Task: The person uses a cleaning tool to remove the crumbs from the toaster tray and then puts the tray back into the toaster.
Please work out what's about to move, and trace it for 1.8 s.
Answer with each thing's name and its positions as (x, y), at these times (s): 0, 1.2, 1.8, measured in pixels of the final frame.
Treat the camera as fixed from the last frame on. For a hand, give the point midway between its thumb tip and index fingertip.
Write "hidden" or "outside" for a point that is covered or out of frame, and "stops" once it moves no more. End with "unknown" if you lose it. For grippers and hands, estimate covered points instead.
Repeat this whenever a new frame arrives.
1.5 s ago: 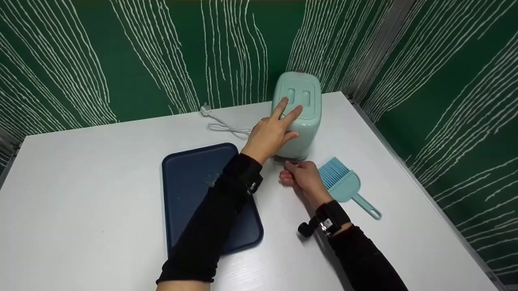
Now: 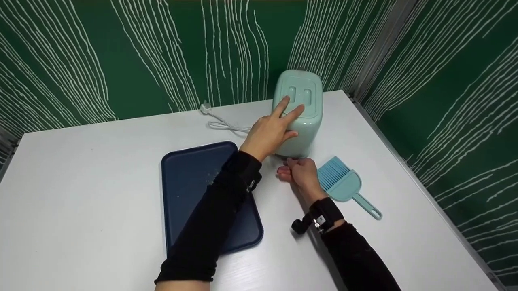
left hand: (311, 118) (282, 129) (233, 147)
right hand: (296, 161) (285, 165) (263, 162)

